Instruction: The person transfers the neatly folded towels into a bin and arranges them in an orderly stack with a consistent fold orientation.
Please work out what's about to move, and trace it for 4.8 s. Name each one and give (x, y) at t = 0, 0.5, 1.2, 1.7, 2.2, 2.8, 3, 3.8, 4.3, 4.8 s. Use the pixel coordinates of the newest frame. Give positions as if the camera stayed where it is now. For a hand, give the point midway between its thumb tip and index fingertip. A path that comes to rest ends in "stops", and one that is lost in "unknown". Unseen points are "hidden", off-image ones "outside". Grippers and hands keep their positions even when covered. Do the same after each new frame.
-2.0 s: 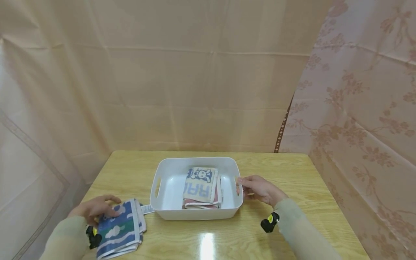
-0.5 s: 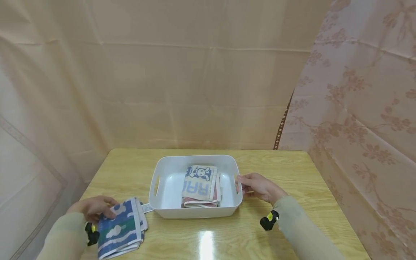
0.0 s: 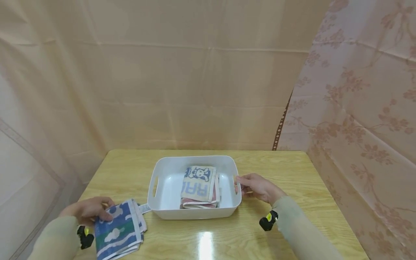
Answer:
blue and green patterned folded towel: (119, 229) (121, 229) (118, 215) (119, 195) (125, 174) (138, 164) (146, 164) (164, 168) (170, 170) (175, 173)
left hand: (115, 215) (119, 214) (117, 199) (115, 181) (118, 163) (131, 152) (139, 153) (158, 156) (163, 159) (169, 159)

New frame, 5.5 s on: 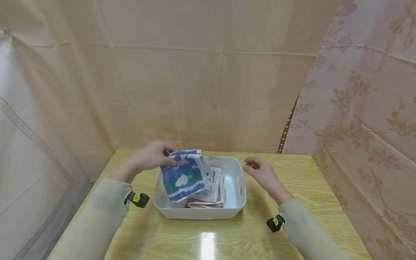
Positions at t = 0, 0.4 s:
right hand: (244, 163) (231, 157)

